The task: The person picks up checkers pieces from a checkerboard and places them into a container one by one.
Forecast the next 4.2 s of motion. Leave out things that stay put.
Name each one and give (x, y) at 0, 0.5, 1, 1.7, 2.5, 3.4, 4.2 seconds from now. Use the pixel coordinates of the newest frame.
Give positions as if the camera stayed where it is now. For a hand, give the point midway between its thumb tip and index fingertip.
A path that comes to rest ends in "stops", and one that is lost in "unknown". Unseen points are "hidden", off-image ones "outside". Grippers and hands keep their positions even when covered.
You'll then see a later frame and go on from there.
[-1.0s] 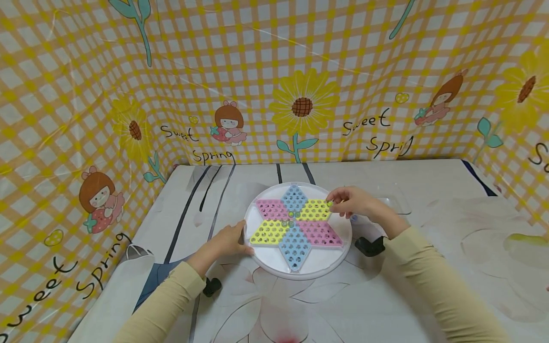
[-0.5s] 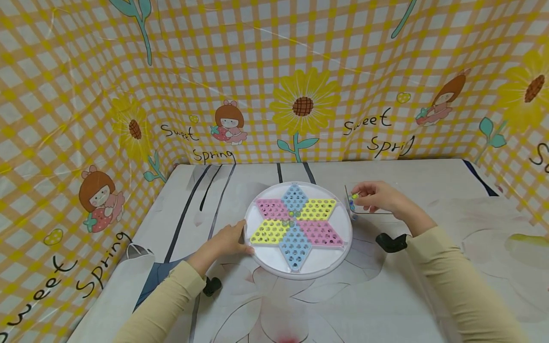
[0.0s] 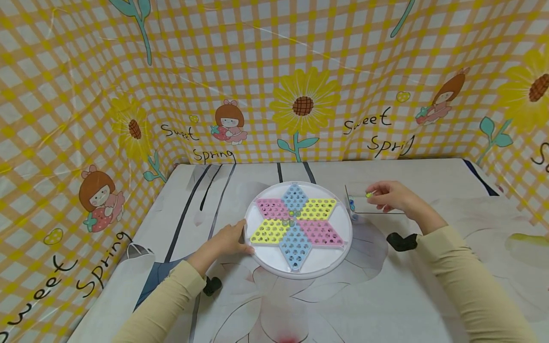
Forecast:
yellow-green glass marble: (369, 195) (361, 205) (353, 215) stops
right hand: (378, 195) (380, 197) (365, 195) (335, 198) (315, 207) (311, 214) (313, 212)

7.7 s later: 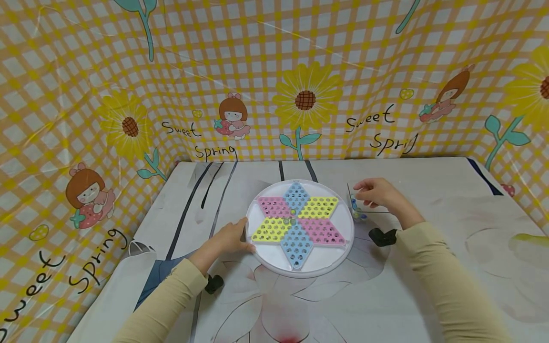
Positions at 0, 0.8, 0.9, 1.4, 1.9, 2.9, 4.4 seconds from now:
yellow-green glass marble: (293, 212) (293, 212) (293, 212) (293, 212) (293, 212) (294, 213) (311, 195)
right hand: (367, 192) (330, 197) (327, 198) (313, 204) (306, 207) (309, 214) (325, 197)

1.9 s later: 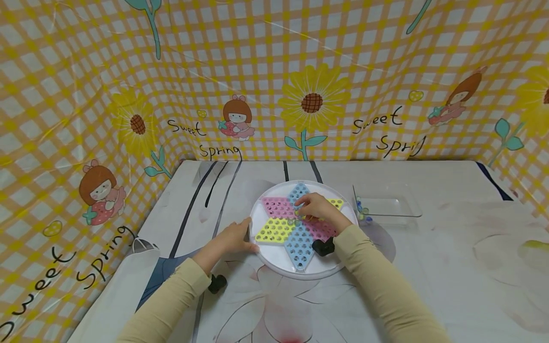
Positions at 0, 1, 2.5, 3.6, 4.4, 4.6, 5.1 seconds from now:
yellow-green glass marble: (298, 212) (299, 214) (317, 198) (361, 193) (372, 198) (374, 199) (383, 213)
right hand: (310, 209) (313, 215) (330, 199) (369, 191) (381, 198) stops

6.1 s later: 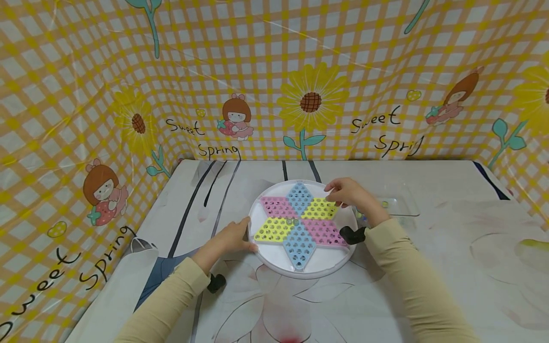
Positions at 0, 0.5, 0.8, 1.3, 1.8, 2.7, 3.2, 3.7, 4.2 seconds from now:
clear glass marble: (296, 221) (296, 221) (296, 221) (295, 220) (296, 220) (296, 219) (304, 212) (316, 206) (332, 200)
right hand: (340, 195) (316, 206) (310, 213) (308, 221) (310, 222) (311, 219) (317, 214) (329, 208) (344, 202)

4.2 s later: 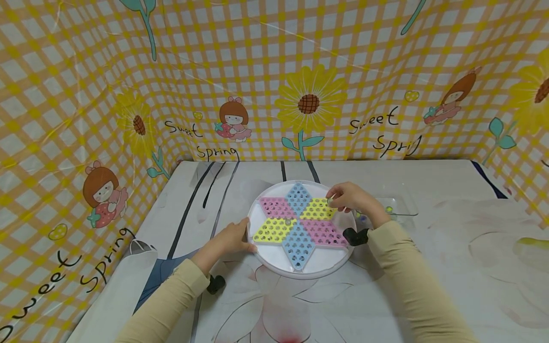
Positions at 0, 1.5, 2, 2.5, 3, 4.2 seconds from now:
clear glass marble: (330, 200) (372, 200) (375, 201) (380, 202) stops
right hand: (342, 202) (381, 200) (374, 198) (354, 198) (334, 202) (303, 215)

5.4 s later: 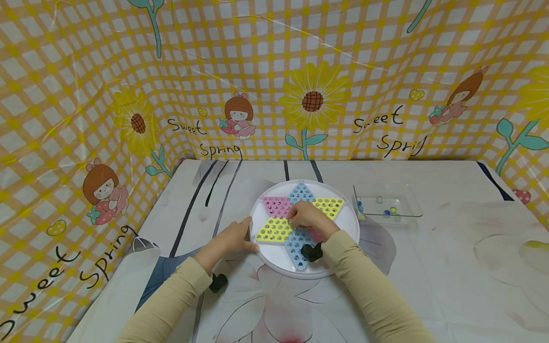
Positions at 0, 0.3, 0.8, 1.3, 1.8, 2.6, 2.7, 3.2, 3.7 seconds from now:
clear glass marble: (291, 220) (291, 220) (294, 216) (303, 210) (315, 205) (342, 194) (346, 193) (364, 191) (376, 195)
right hand: (305, 223) (306, 222) (309, 216) (318, 211) (329, 207) (353, 196) (357, 195) (375, 192) (387, 196)

